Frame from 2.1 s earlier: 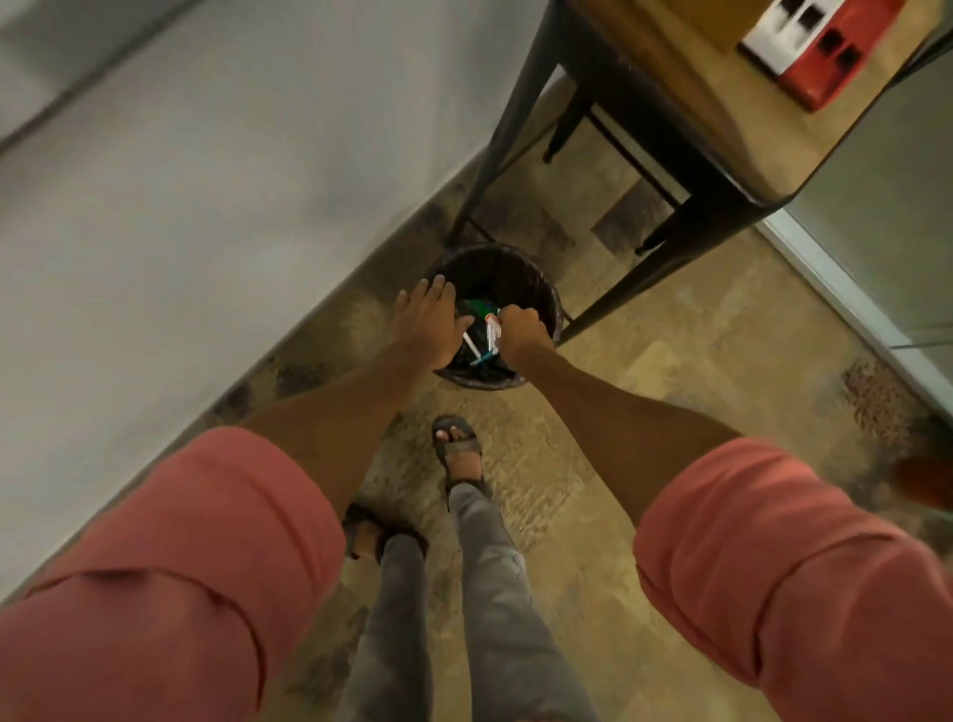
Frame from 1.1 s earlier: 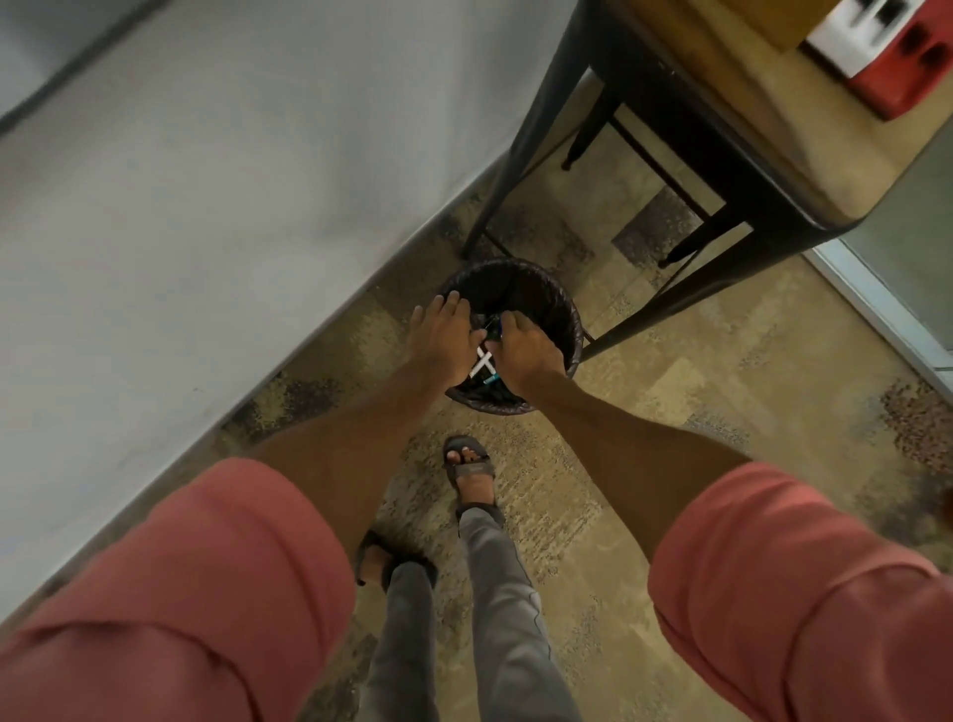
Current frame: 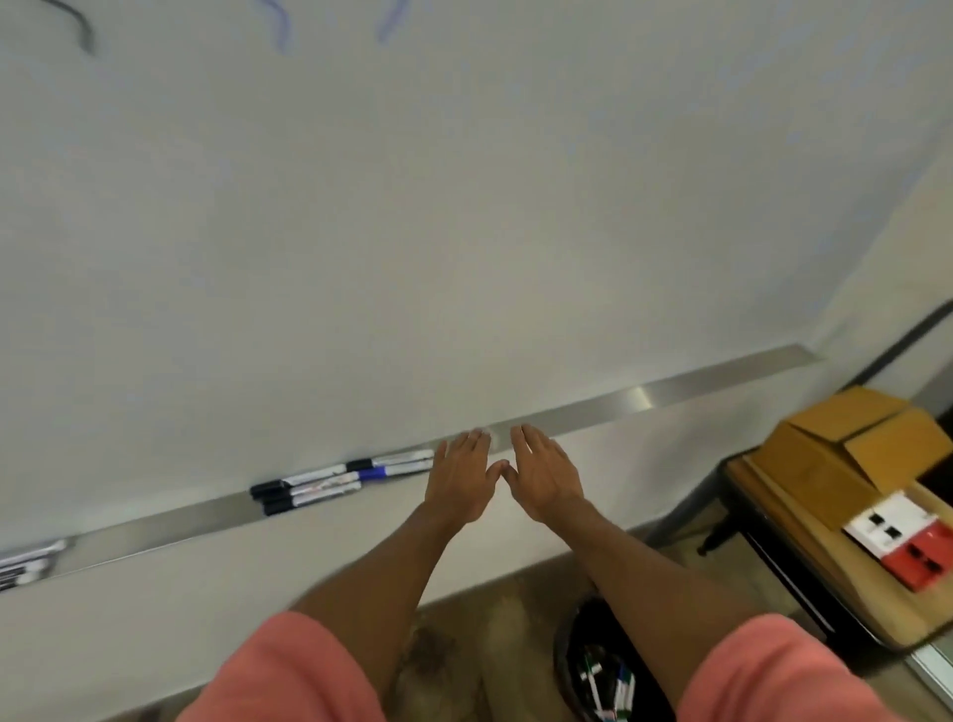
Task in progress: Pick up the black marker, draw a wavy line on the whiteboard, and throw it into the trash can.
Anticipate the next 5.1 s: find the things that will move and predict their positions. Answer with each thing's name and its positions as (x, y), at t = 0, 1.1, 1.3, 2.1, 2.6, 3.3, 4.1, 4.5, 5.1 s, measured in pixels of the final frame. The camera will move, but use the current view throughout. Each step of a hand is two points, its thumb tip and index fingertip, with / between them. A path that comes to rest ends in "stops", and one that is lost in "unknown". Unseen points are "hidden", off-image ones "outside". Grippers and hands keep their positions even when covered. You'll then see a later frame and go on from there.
black marker: (390, 459) (390, 459) (390, 459) (388, 441) (386, 409) (263, 378) outside outside (10, 131)
left hand: (496, 455)/(479, 426) (359, 465)/(345, 444) (356, 464)/(344, 445) (362, 462)/(364, 443) (361, 414)/(362, 400) (226, 386)/(239, 371) outside outside outside
right hand: (495, 455)/(512, 418) (409, 460)/(401, 451) (415, 461)/(405, 450) (391, 440)/(385, 424) (363, 410)/(358, 405) (216, 375)/(233, 361) outside outside outside

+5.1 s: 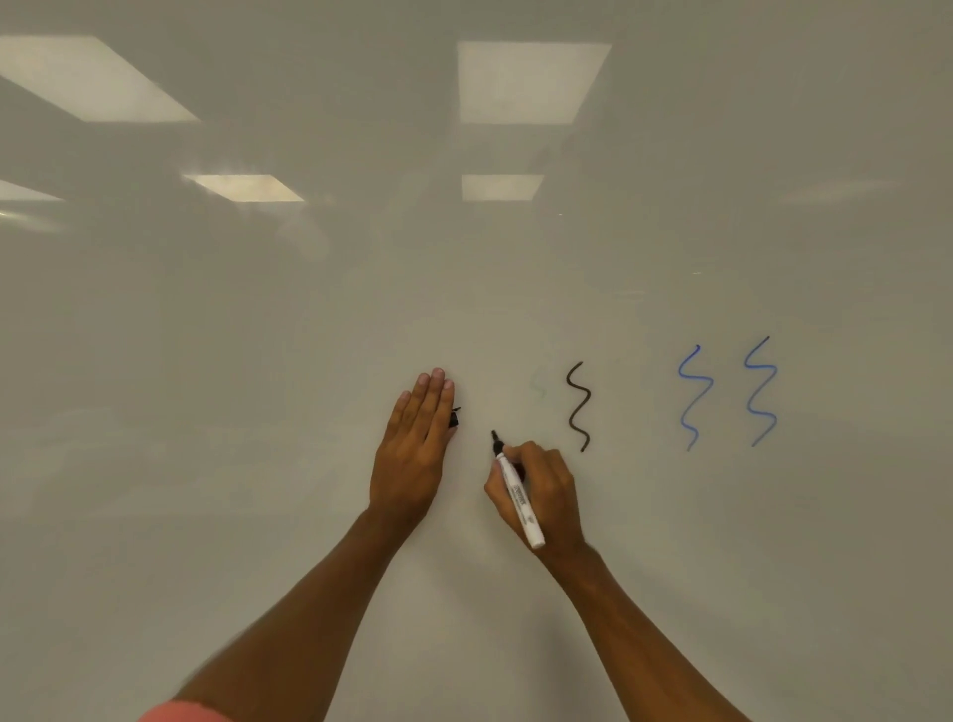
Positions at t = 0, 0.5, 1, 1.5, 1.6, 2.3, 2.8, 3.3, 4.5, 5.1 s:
black marker: (517, 490) (545, 535) (614, 609) outside outside outside outside outside hidden hidden
left hand: (446, 422)/(438, 383) (448, 427)/(441, 389) (548, 658)/(548, 605) outside/(611, 713) outside/(627, 720) outside outside outside outside outside
right hand: (501, 461)/(511, 466) (530, 516)/(532, 497) (599, 634)/(591, 619) outside outside outside outside outside outside outside

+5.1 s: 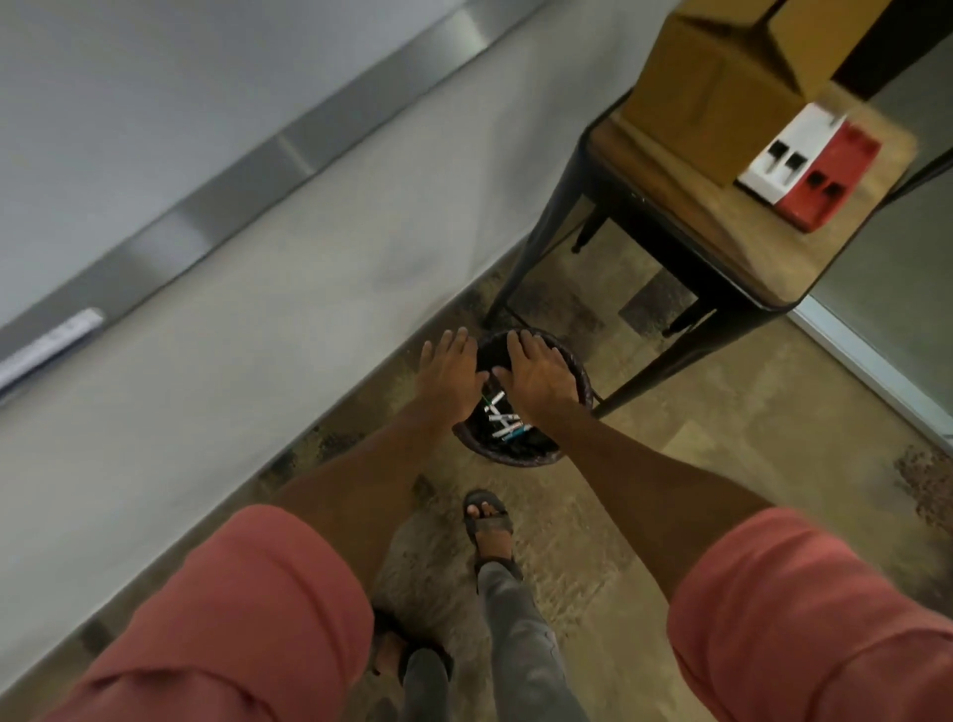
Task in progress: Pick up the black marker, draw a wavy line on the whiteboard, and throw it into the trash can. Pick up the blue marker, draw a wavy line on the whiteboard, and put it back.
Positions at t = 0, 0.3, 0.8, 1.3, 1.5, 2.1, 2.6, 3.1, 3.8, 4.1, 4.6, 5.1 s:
blue marker: (48, 345) (48, 345) (48, 345) (48, 345) (48, 345) (14, 382) outside outside outside hidden hidden hidden
left hand: (482, 364)/(466, 327) (415, 324)/(398, 288) (38, 320)/outside outside outside outside outside outside outside unknown
right hand: (496, 361)/(514, 326) (423, 331)/(448, 280) (30, 320)/(75, 206) outside outside (6, 384)/outside outside outside unknown

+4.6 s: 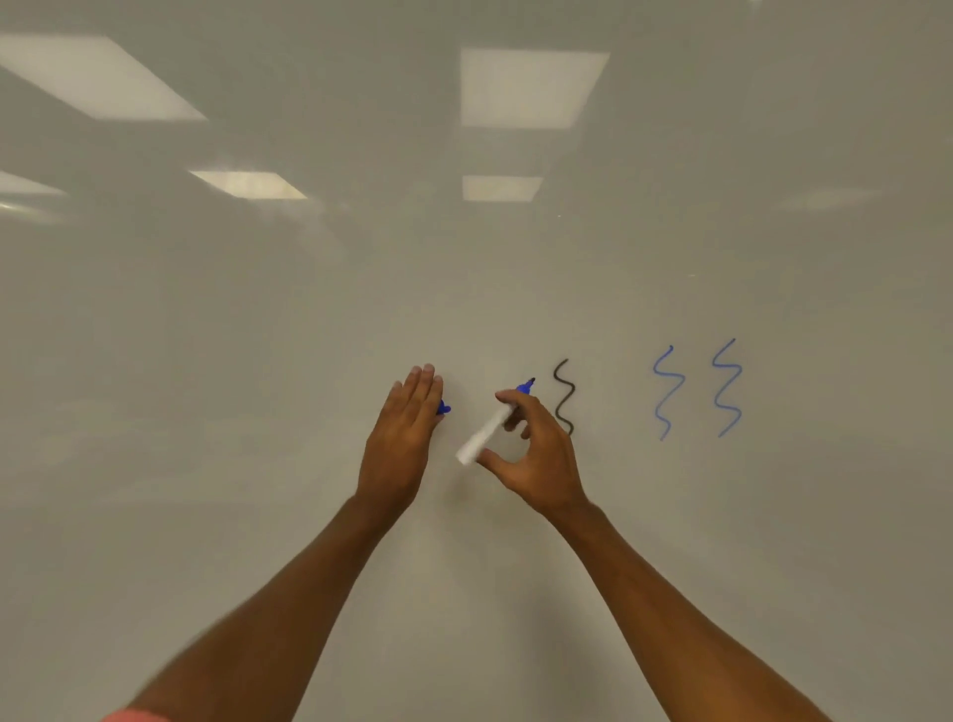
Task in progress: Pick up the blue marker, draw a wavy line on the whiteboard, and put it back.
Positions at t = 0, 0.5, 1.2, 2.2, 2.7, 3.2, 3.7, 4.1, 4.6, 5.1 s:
blue marker: (494, 421) (512, 412) (511, 503) outside outside outside outside outside outside outside
left hand: (429, 416)/(431, 379) (440, 406)/(438, 367) (437, 405)/(438, 371) (519, 717)/(518, 695) outside/(566, 713) outside/(589, 717) outside outside outside outside
right hand: (469, 441)/(494, 401) (499, 389)/(509, 390) (499, 477)/(504, 477) outside/(580, 709) outside/(588, 712) outside/(599, 720) outside outside outside outside

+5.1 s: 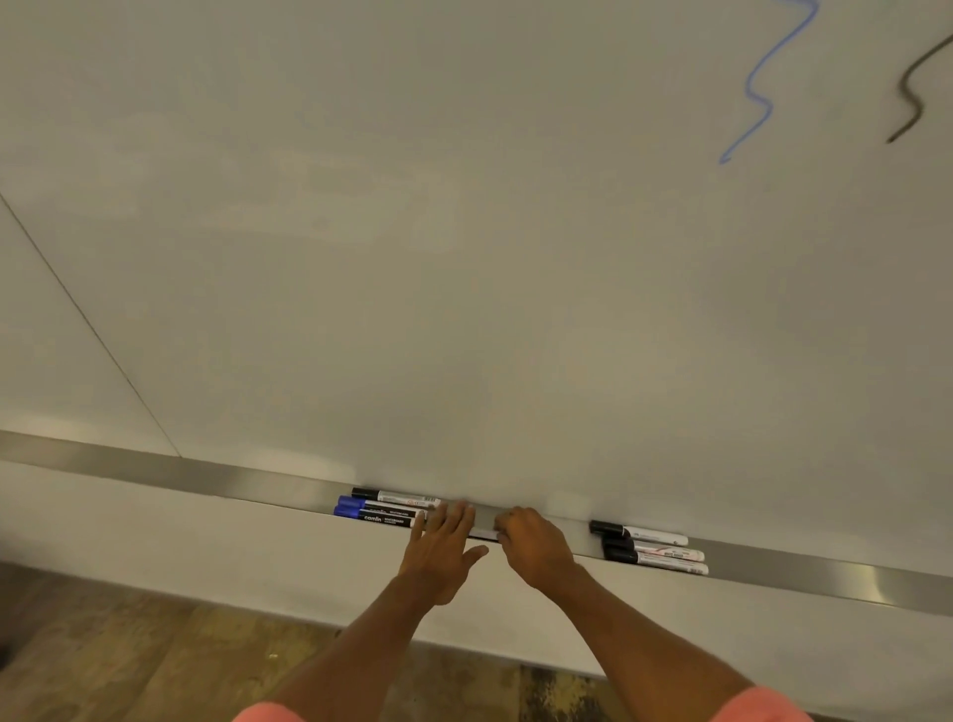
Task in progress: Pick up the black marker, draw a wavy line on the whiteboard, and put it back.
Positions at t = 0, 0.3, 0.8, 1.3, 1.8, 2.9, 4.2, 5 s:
blue marker: (484, 536) (512, 542) stops
black marker: (655, 561) (655, 561) (655, 561) (655, 561) (677, 564) (728, 522) (833, 150) (739, 135)
left hand: (492, 538)/(471, 498) (522, 543)/(501, 498) (625, 569)/(606, 524) (651, 576)/(634, 530) (666, 574)/(656, 527) (719, 529)/(718, 509) (606, 71)/outside (613, 37)/outside
right hand: (503, 526)/(501, 527) (532, 530)/(531, 522) (656, 591)/(652, 570) (678, 558)/(665, 543) (706, 565)/(694, 546) (743, 520)/(722, 515) (792, 90)/(805, 89) (717, 78)/(734, 91)

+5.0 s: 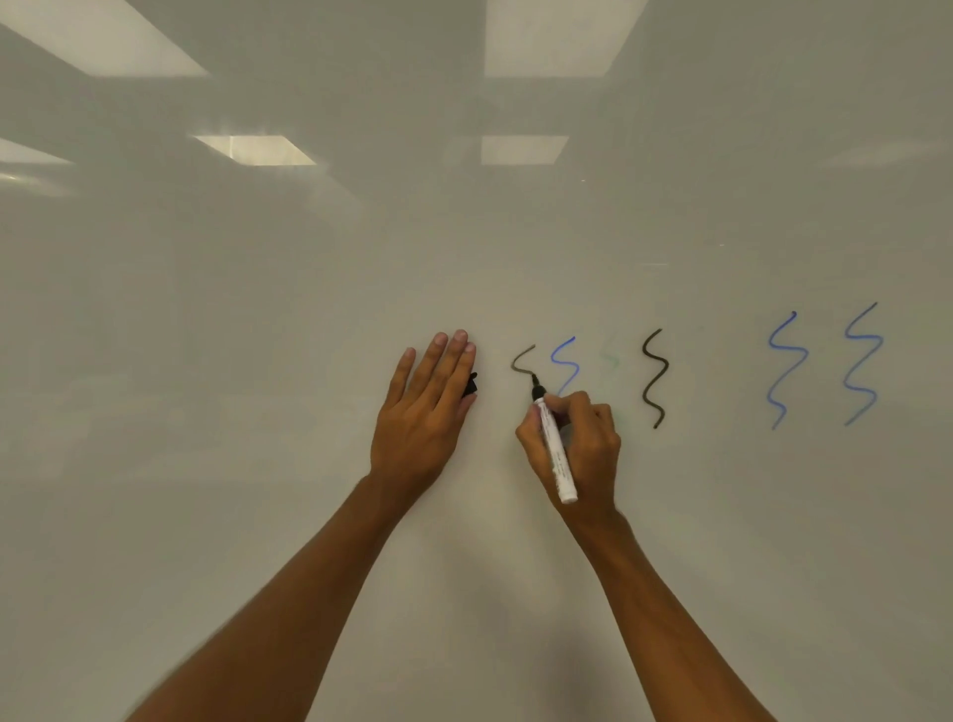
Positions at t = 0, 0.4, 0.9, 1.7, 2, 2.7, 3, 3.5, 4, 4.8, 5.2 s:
black marker: (554, 439) (545, 512) (592, 598) outside outside outside outside outside outside stops
left hand: (466, 385)/(462, 343) (467, 386)/(464, 346) (533, 596)/(527, 555) outside outside outside outside outside outside outside outside
right hand: (532, 407)/(545, 412) (529, 473)/(539, 481) (595, 614)/(574, 594) outside outside outside outside outside outside outside outside

